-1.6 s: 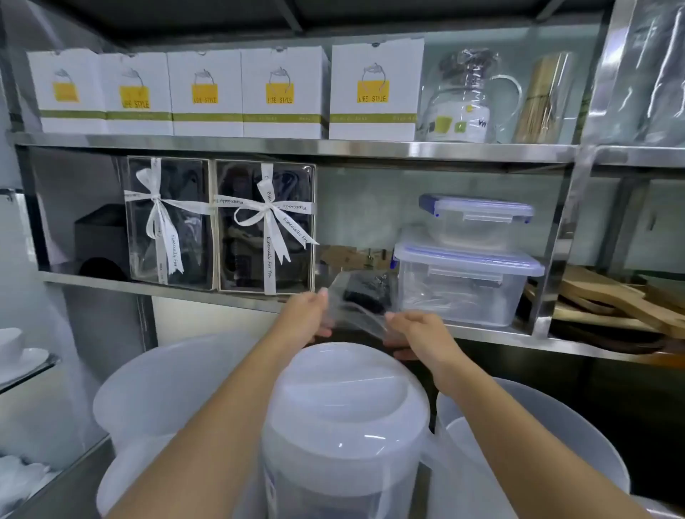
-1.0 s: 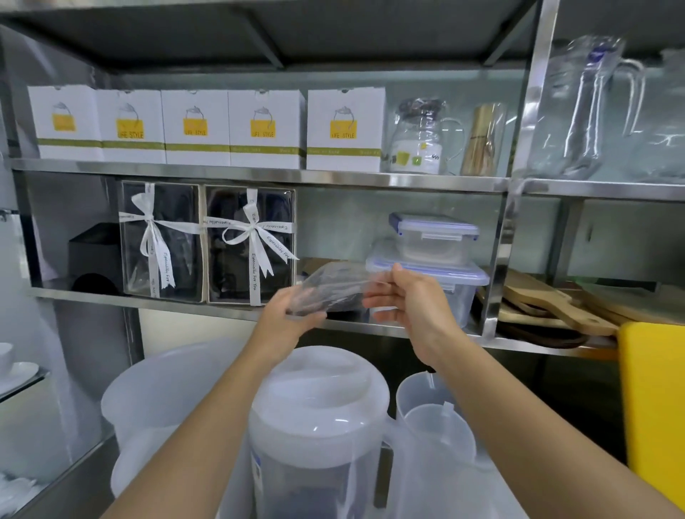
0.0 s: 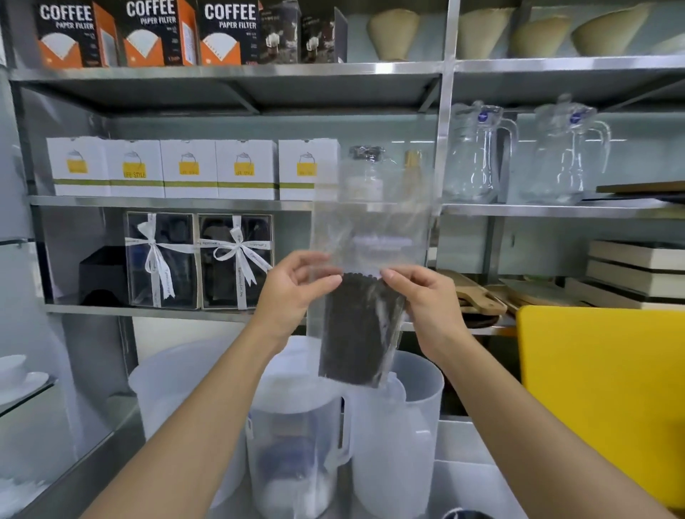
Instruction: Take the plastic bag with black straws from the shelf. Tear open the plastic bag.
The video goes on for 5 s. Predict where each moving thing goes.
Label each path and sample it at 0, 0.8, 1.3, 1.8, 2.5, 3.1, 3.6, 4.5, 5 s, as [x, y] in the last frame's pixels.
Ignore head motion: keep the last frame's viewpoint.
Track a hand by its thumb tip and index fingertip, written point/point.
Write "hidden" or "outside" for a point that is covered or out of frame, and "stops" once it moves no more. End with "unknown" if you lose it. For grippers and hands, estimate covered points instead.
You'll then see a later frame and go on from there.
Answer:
clear plastic bag: [366, 273] [454, 423] outside outside [457, 512] outside outside outside outside
bundle of black straws: [359, 326] outside outside outside outside outside outside outside outside
left hand: [339, 279]/[331, 259] [505, 499]/[474, 458] [438, 492]/[473, 515] [406, 444]/[403, 481] [418, 383]/[429, 393] outside/[501, 353] [526, 439]/[516, 445] [444, 445]/[453, 455] [440, 440]/[447, 445]
right hand: [380, 272]/[376, 273] [461, 391]/[498, 424] [473, 511]/[500, 511] outside outside/[521, 493] outside outside/[619, 511] [657, 506]/[638, 513] [634, 486]/[635, 496]

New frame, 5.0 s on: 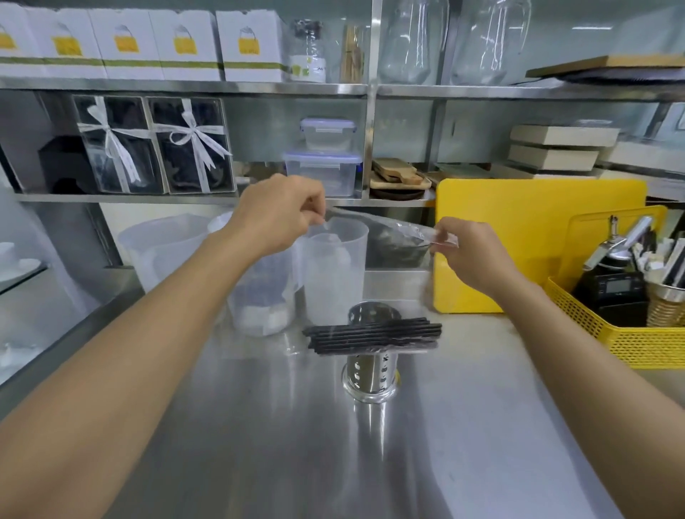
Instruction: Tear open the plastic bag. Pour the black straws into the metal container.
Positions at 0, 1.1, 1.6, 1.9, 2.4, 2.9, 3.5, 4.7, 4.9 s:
clear plastic bag: [369, 280] [363, 288] [381, 299] [381, 295] [393, 261] [418, 262] [464, 274] [447, 255] [438, 252]
bundle of black straws: [372, 336] [376, 354] [399, 370] [390, 372] [378, 337] [425, 344] [496, 330] [470, 296] [449, 293]
left hand: [320, 211]/[324, 213] [334, 198]/[274, 97] [319, 270]/[297, 221] [350, 242]/[340, 250] [347, 188]/[342, 189] [345, 210]/[336, 211] [340, 224]/[332, 206] [367, 224]/[362, 218] [355, 226]/[355, 227]
right hand: [439, 244]/[434, 245] [407, 257]/[406, 262] [418, 254]/[416, 257] [446, 258]/[450, 263] [481, 314]/[497, 299] [505, 296]/[512, 300] [584, 270]/[587, 276] [541, 227]/[545, 231] [525, 214]/[527, 218]

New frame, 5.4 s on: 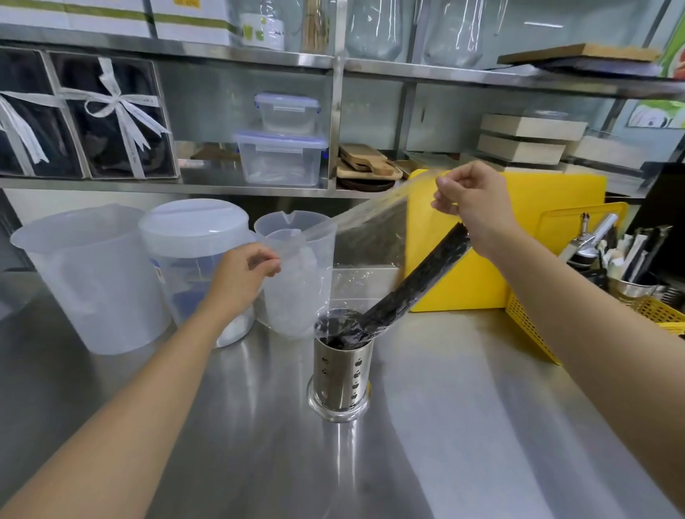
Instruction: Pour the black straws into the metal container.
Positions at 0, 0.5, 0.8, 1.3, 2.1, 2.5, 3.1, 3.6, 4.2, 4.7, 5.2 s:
clear plastic bag: [369, 262] [344, 257] [352, 259] [339, 261] [311, 244] [312, 241] [313, 232] [310, 232] [311, 222] [320, 199] [365, 157]
bundle of black straws: [407, 291] [392, 283] [394, 283] [384, 274] [355, 258] [356, 257] [348, 281] [325, 310] [327, 325] stops
left hand: [280, 258]/[284, 261] [254, 280]/[257, 279] [254, 282]/[258, 278] [241, 275]/[245, 276] [220, 286]/[220, 283] [222, 283]/[223, 277] [221, 283]/[224, 277] [216, 281]/[218, 279] [245, 267]/[238, 265] [246, 254]/[243, 254] [271, 212]/[268, 210]
right hand: [439, 178]/[445, 182] [434, 181]/[437, 183] [468, 219]/[466, 215] [447, 209]/[442, 208] [394, 180]/[392, 178] [389, 179]/[387, 176] [391, 165]/[394, 165] [391, 165]/[391, 164] [404, 157]/[405, 157] [415, 148]/[410, 156] [480, 114]/[498, 100]

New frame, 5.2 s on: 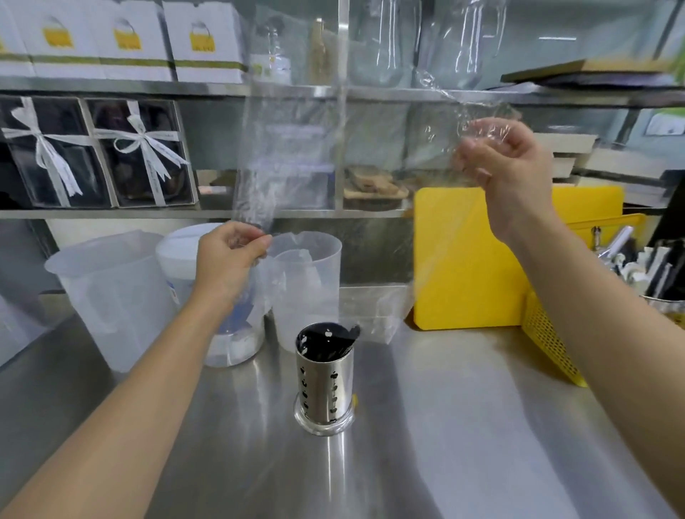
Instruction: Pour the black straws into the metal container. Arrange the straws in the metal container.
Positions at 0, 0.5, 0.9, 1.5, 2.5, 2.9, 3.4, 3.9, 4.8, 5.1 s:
clear plastic bag: [359, 182] [434, 261] [494, 427] [525, 451] stops
left hand: [270, 236]/[266, 234] [356, 310]/[351, 307] [440, 437]/[434, 435] [459, 507]/[452, 503] [284, 341]/[290, 344] [308, 318]/[310, 320] [335, 311]/[342, 310] [356, 324]/[357, 310] [333, 318]/[335, 304] [338, 319]/[338, 307]
right hand: [458, 139]/[474, 126] [512, 258]/[520, 246] [571, 392]/[580, 379] [608, 448]/[624, 440] [382, 356]/[380, 360] [358, 345]/[359, 334] [360, 339]/[361, 323] [352, 332]/[354, 322] [339, 322]/[341, 321] [341, 318]/[339, 314]

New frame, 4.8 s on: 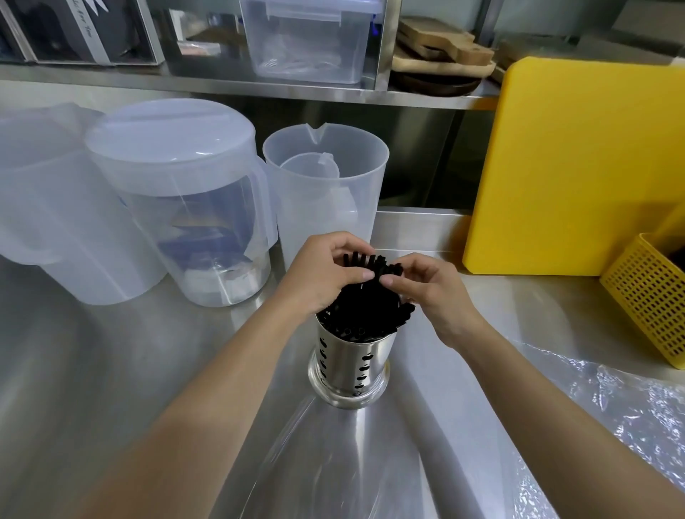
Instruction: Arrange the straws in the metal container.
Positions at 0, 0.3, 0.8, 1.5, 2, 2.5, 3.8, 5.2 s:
few black straws: hidden hidden hidden [375, 245] [380, 191] [428, 215] hidden hidden
left hand: [373, 274]/[378, 254] [381, 276]/[383, 258] [385, 272]/[376, 266] [399, 211]/[379, 208] [310, 107]/[288, 92] [405, 197]/[410, 196] [316, 229]/[324, 224] [327, 277]/[344, 260]
right hand: [380, 279]/[384, 277] [385, 274]/[383, 268] [385, 267]/[387, 267] [386, 199]/[385, 190] [376, 214]/[384, 245] [416, 191]/[395, 229] [393, 234]/[382, 230] [357, 260]/[345, 255]

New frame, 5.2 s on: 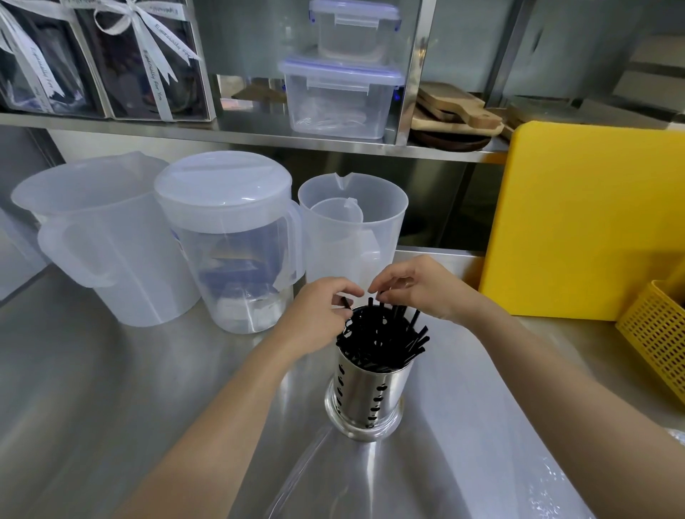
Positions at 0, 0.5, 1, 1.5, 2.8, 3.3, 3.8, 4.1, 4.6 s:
few black straws: hidden hidden [381, 290] [386, 281] [419, 262] [391, 305] hidden hidden hidden
left hand: [350, 310]/[366, 295] [381, 304]/[380, 308] [386, 271]/[386, 258] [393, 253]/[387, 232] [415, 291]/[427, 295] [392, 328]/[395, 312] [390, 335]/[394, 303] [355, 293]/[365, 293] [371, 357]/[369, 330]
right hand: [378, 295]/[368, 291] [382, 295]/[373, 294] [382, 259]/[382, 243] [392, 237]/[391, 217] [448, 293]/[433, 249] [378, 306]/[387, 308] [380, 323]/[382, 315] [367, 372]/[380, 353] [369, 349]/[366, 341]

